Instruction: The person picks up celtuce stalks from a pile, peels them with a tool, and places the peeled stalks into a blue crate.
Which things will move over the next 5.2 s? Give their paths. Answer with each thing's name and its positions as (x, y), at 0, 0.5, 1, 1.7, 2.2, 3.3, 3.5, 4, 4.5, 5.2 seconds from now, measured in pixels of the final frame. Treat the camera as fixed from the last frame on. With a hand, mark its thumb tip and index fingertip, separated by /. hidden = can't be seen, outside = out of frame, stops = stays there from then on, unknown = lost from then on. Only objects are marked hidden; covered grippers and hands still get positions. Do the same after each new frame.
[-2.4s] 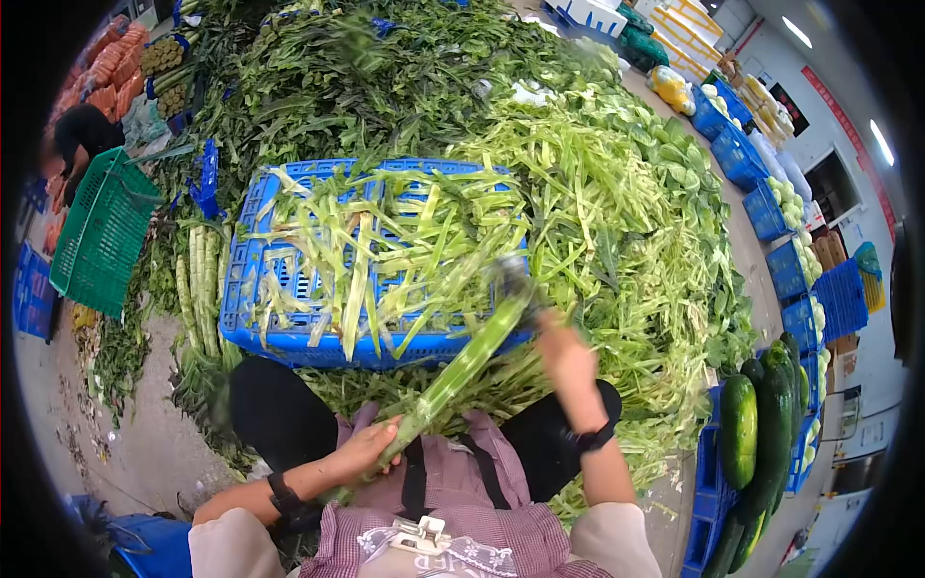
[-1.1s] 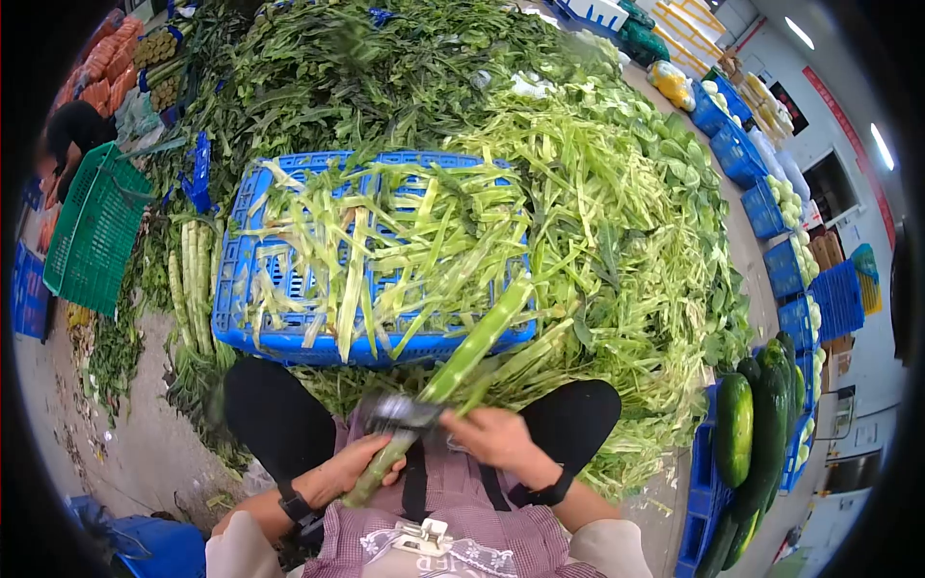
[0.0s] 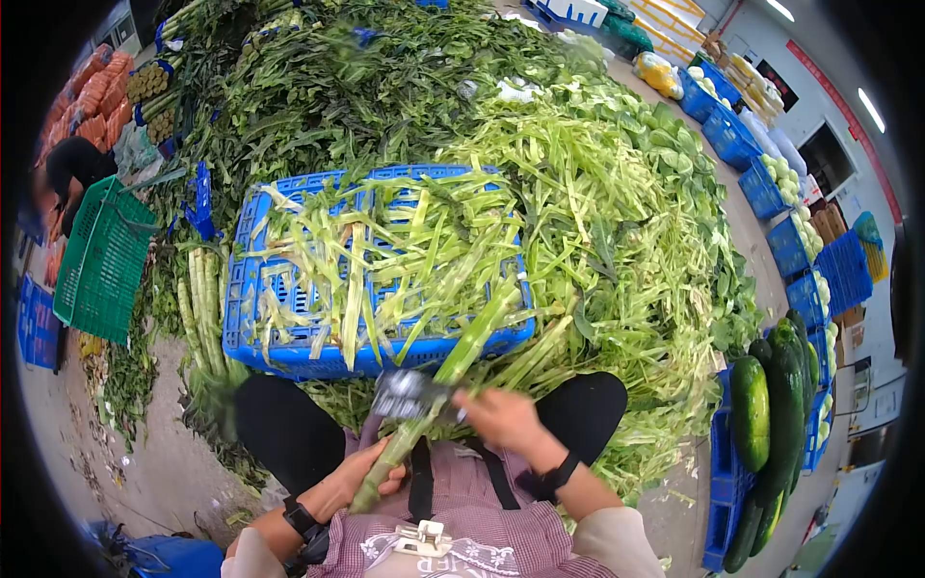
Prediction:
black-handled peeling knife: (416, 396) (507, 307) (490, 300) (550, 291) (552, 286) (593, 313) (581, 300) (498, 307) (422, 346) (415, 347)
leafy celtuce stalk: (441, 387) (435, 403) (429, 409) (434, 397) (431, 399) (243, 295) (340, 254) (423, 312) (436, 357) (436, 355)
left hand: (385, 437)/(410, 443) (385, 446)/(407, 451) (390, 454)/(404, 445) (380, 445)/(402, 466) (378, 444)/(402, 462) (184, 248)/(215, 240) (310, 275)/(315, 270) (391, 386)/(388, 370) (412, 434)/(415, 415) (411, 428)/(397, 408)
right hand: (487, 400)/(476, 380) (530, 351)/(534, 326) (520, 354)/(520, 340) (558, 342)/(566, 322) (557, 329)/(563, 321) (586, 349)/(614, 321) (580, 351)/(611, 321) (531, 362)/(535, 327) (475, 373)/(466, 345) (468, 376)/(459, 350)

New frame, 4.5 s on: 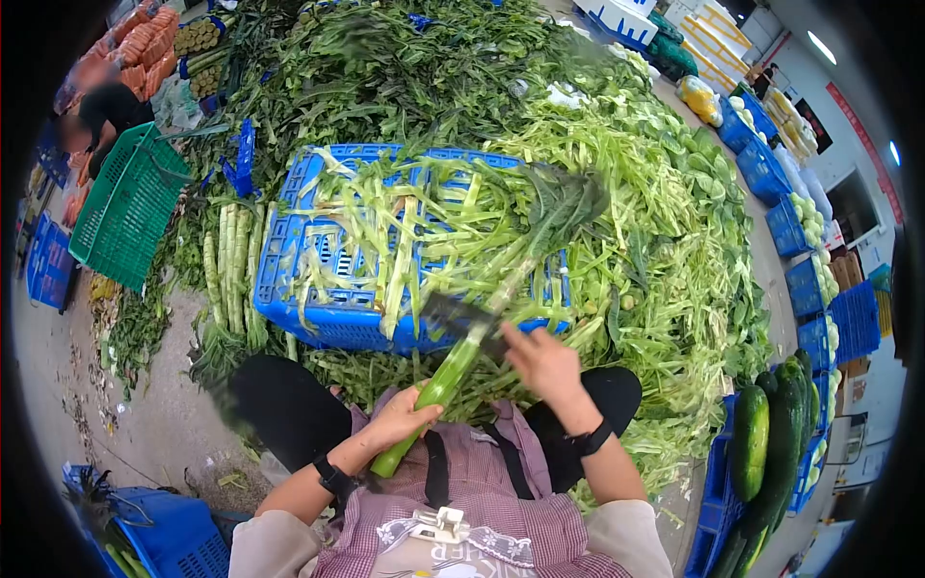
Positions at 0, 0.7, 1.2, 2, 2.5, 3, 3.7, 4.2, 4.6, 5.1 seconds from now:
black-handled peeling knife: (465, 322) (459, 323) (458, 337) (547, 281) (475, 316) (479, 313) (620, 255) (457, 337) (620, 252) (477, 318)
leafy celtuce stalk: (477, 335) (478, 333) (476, 339) (479, 350) (478, 347) (468, 356) (477, 352) (469, 356) (467, 335) (471, 356)
left hand: (442, 409)/(446, 392) (444, 403)/(429, 382) (438, 392)/(426, 374) (449, 411)/(433, 399) (453, 409)/(446, 407) (439, 397)/(437, 393) (441, 409)/(434, 390) (443, 416)/(439, 404) (432, 414)/(416, 385) (438, 421)/(435, 401)
right hand: (513, 356)/(510, 327) (507, 358)/(503, 331) (509, 367)/(506, 341) (568, 329)/(576, 304) (523, 352)/(520, 325) (522, 357)/(523, 329) (604, 290)/(604, 278) (507, 371)/(505, 345) (601, 288)/(607, 276) (520, 354)/(518, 326)

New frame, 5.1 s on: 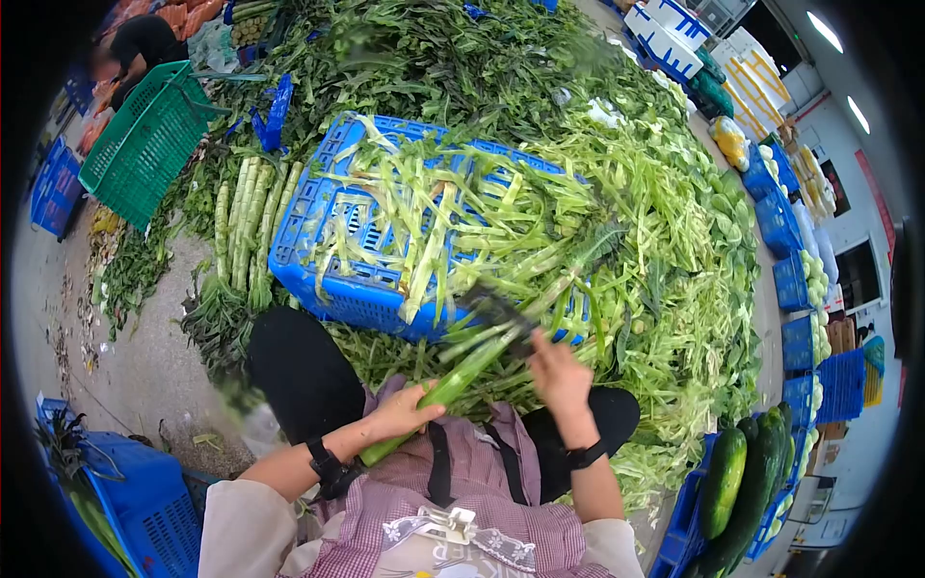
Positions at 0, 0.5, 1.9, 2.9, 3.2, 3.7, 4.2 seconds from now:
black-handled peeling knife: (500, 316) (488, 328) (575, 295) (682, 325) (630, 331) (646, 303) (695, 303)
leafy celtuce stalk: (487, 354) (477, 366) (477, 366) (553, 358) (546, 376) (521, 382) (462, 382)
left hand: (445, 414)/(442, 393) (448, 416)/(446, 405) (436, 426)/(443, 381) (499, 400)/(513, 391) (493, 417)/(510, 394) (474, 423)/(483, 392) (406, 434)/(421, 410)
right hand: (537, 360)/(540, 332) (528, 373)/(532, 348) (585, 338)/(596, 314) (649, 327)/(646, 323) (620, 340)/(579, 310) (584, 350)/(578, 321) (674, 323)/(679, 323)

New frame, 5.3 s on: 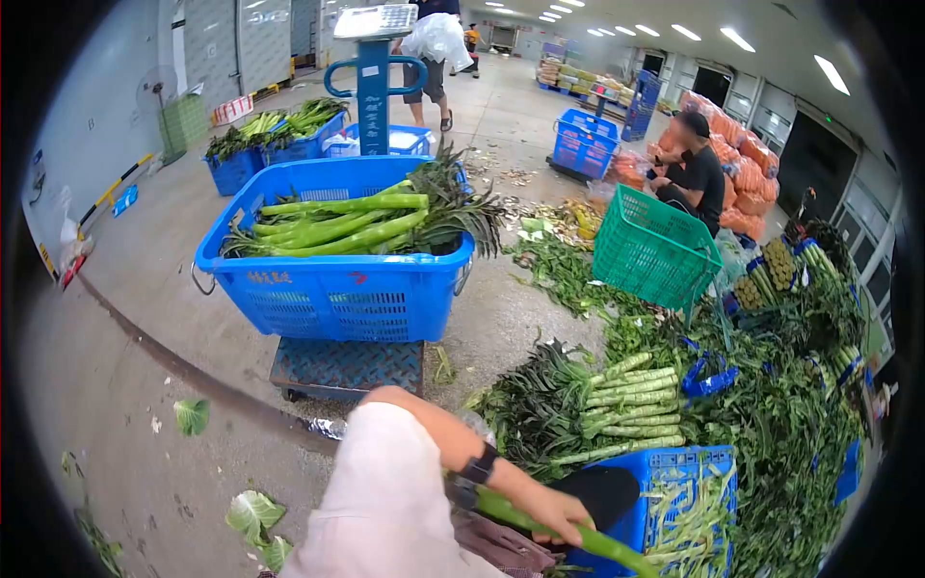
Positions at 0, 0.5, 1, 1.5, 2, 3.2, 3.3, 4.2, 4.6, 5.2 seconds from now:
leafy celtuce stalk: (614, 449) (614, 449) (614, 449) (632, 444) (617, 447) (638, 423) (642, 423) (684, 400) outside outside

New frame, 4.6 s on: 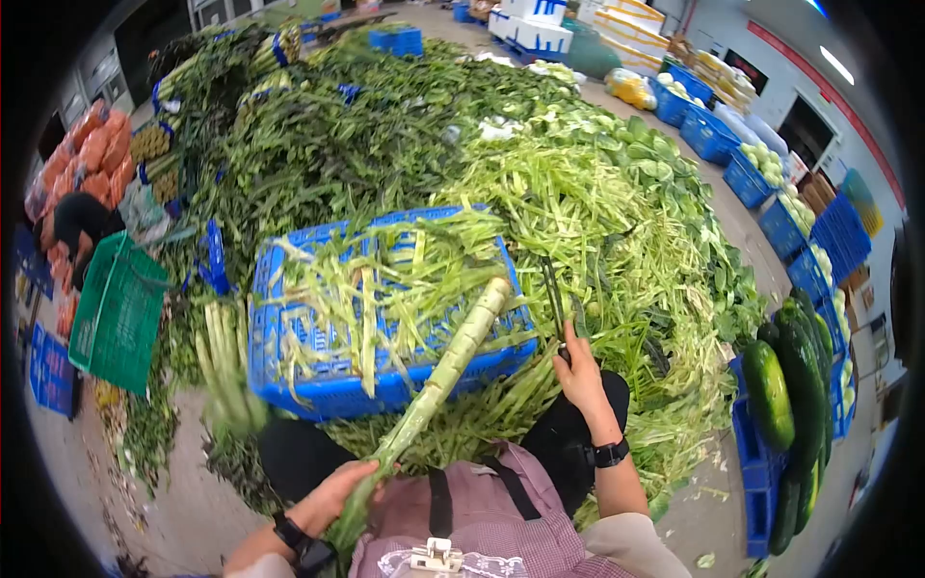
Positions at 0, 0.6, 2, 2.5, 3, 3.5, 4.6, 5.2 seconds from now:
black-handled peeling knife: (555, 303) (485, 332) (537, 302) (548, 299) (553, 299) (541, 298) (444, 418) (441, 425)
leafy celtuce stalk: (431, 393) (447, 422) (452, 401) (451, 404) (455, 398) (451, 401) (462, 399) (463, 399)
left hand: (367, 462)/(385, 465) (407, 460)/(425, 467) (413, 447)/(432, 444) (419, 451)/(427, 439) (420, 449)/(436, 444) (416, 448)/(436, 454) (428, 443)/(433, 438) (429, 447)/(446, 462)
right hand: (554, 361)/(569, 322) (516, 381)/(510, 352) (546, 344)/(546, 320) (559, 346)/(562, 328) (561, 348)/(562, 330) (550, 351)/(549, 339) (505, 420)/(492, 405) (511, 416)/(496, 400)

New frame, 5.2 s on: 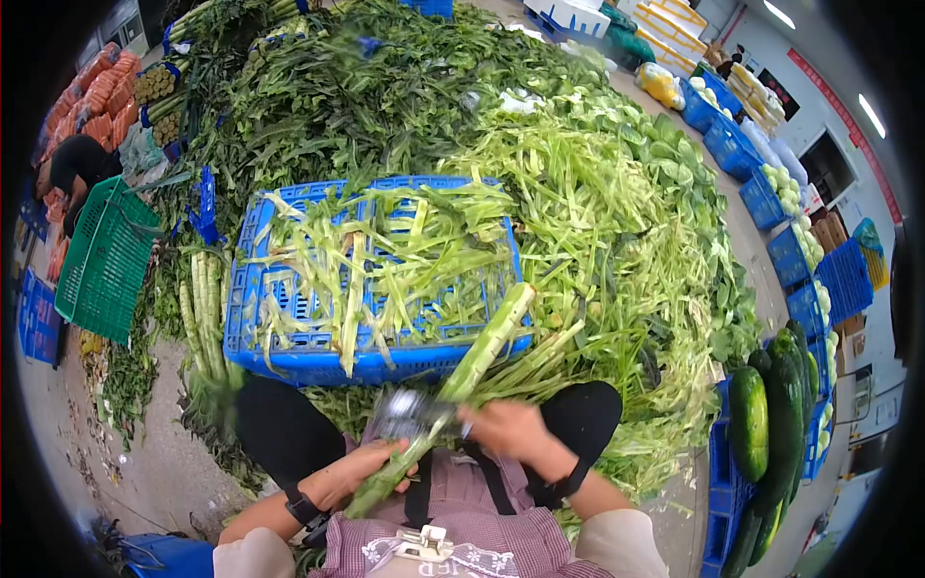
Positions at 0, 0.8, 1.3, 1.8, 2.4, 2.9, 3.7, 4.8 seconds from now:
black-handled peeling knife: (419, 416) (474, 352) (471, 362) (469, 363) (528, 297) (513, 301) (551, 323) (556, 323)
leafy celtuce stalk: (447, 397) (444, 405) (445, 403) (443, 401) (439, 410) (433, 411) (379, 416) (438, 290)
left hand: (404, 440)/(421, 454) (406, 439)/(413, 421) (398, 438)/(422, 436) (391, 441)/(413, 458) (388, 448)/(409, 460) (375, 450)/(400, 470) (333, 450)/(352, 446) (365, 390)/(353, 364)
right hand: (494, 416)/(481, 397) (511, 397)/(509, 373) (515, 402)/(511, 382) (516, 402)/(511, 379) (554, 344)/(557, 328) (535, 338)/(535, 348) (555, 359)/(571, 343) (565, 373)/(579, 341)

